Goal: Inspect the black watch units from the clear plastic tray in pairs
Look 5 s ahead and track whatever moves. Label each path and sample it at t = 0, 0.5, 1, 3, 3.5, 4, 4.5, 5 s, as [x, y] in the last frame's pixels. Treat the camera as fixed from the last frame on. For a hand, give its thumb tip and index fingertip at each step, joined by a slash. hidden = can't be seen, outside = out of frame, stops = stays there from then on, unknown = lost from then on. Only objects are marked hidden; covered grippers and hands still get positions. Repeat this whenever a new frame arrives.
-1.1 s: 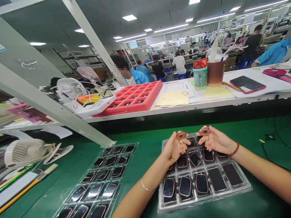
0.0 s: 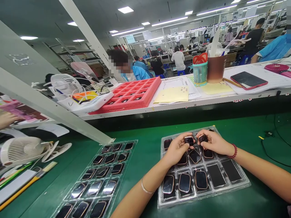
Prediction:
black smartwatch unit with rose-gold rim: [189, 140] [189, 141] [189, 142] hidden [189, 138] [191, 140] [187, 138] [183, 145]
black smartwatch unit with rose-gold rim: [202, 139] [202, 139] [202, 139] [203, 142] [218, 148] [207, 141] [201, 137] [215, 145]
right hand: [201, 145]/[197, 139] [201, 146]/[196, 140] [201, 145]/[196, 140] [201, 145]/[196, 140] [229, 150]/[211, 143] [246, 203]/[221, 181] [201, 140]/[195, 132] unknown

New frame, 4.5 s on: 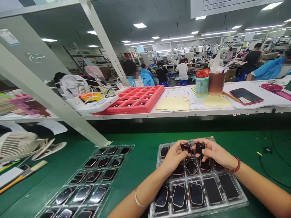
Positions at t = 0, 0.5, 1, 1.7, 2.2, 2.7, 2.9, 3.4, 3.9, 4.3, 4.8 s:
black smartwatch unit with rose-gold rim: [186, 147] [182, 154] [176, 164] [182, 150] [184, 147] [186, 149] [187, 151] [187, 152] [188, 153] [184, 149] [184, 154]
black smartwatch unit with rose-gold rim: [200, 147] [213, 157] [237, 173] [197, 149] [196, 145] [194, 148] [194, 149] [194, 150] [193, 152] [195, 148] [199, 153]

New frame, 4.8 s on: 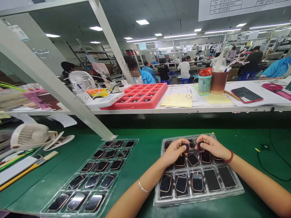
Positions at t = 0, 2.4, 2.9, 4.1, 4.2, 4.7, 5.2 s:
black smartwatch unit with rose-gold rim: [186, 147] hidden [212, 183] stops
black smartwatch unit with rose-gold rim: [201, 146] hidden [226, 180] stops
black smartwatch unit with rose-gold rim: [201, 142] [201, 142] [201, 142] [185, 139] stops
black smartwatch unit with rose-gold rim: [211, 141] [211, 141] [211, 141] [195, 137] stops
left hand: [188, 146]/[190, 143] [58, 211]/[62, 213] [132, 163]/[136, 158] [185, 138]/[186, 132] [184, 137]/[186, 131] [180, 135]/[182, 130] [182, 136]/[184, 132]

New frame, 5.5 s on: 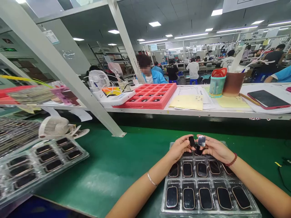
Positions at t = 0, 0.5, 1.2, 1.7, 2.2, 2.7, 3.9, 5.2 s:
black smartwatch unit with rose-gold rim: [191, 141] [191, 142] [190, 145] [191, 146] [191, 146] [190, 146] [189, 144] [190, 148]
black smartwatch unit with rose-gold rim: [201, 141] [200, 143] [203, 146] [202, 146] [202, 147] [204, 148] [202, 146] [201, 148]
left hand: [191, 141]/[193, 136] [192, 142]/[193, 135] [192, 143]/[194, 141] [194, 146]/[195, 142] [194, 146]/[195, 142] [192, 144]/[194, 142] [193, 146]/[193, 138] [193, 146]/[195, 144]
right hand: [204, 141]/[198, 136] [201, 143]/[196, 138] [201, 144]/[196, 142] [200, 147]/[196, 144] [199, 147]/[195, 144] [200, 144]/[197, 145] [200, 149]/[195, 143] [200, 148]/[195, 145]

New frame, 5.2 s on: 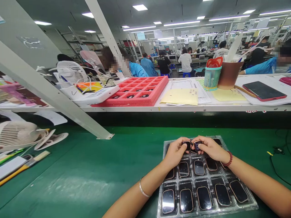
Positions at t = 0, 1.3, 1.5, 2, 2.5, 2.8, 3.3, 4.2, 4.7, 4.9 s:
black smartwatch unit with rose-gold rim: [186, 145] [185, 144] [185, 143] [184, 143] [186, 142] [185, 143] [186, 143] [184, 147] [183, 143] [182, 140]
black smartwatch unit with rose-gold rim: [198, 145] [198, 144] [198, 145] [197, 144] [197, 143] [197, 144] [198, 145] [197, 147] [198, 142] [194, 135]
left hand: [189, 144]/[191, 142] [188, 146]/[189, 139] [188, 147]/[189, 137] [188, 147]/[189, 138] [187, 149]/[190, 136] [187, 147]/[190, 136] [188, 148]/[190, 137] [186, 142]/[188, 142] [184, 141]/[187, 136] [185, 143]/[186, 134]
right hand: [197, 146]/[191, 143] [199, 148]/[191, 141] [198, 149]/[190, 141] [199, 150]/[191, 141] [199, 149]/[192, 140] [198, 148]/[192, 140] [199, 151]/[193, 141] [196, 146]/[192, 143] [193, 142]/[192, 142] [191, 139]/[189, 135]

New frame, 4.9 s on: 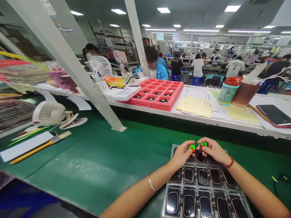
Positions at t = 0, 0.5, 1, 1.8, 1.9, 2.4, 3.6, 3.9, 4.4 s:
right hand: [201, 149]/[198, 145] [202, 153]/[198, 146] [202, 151]/[199, 147] [203, 155]/[198, 145] [203, 154]/[198, 145] stops

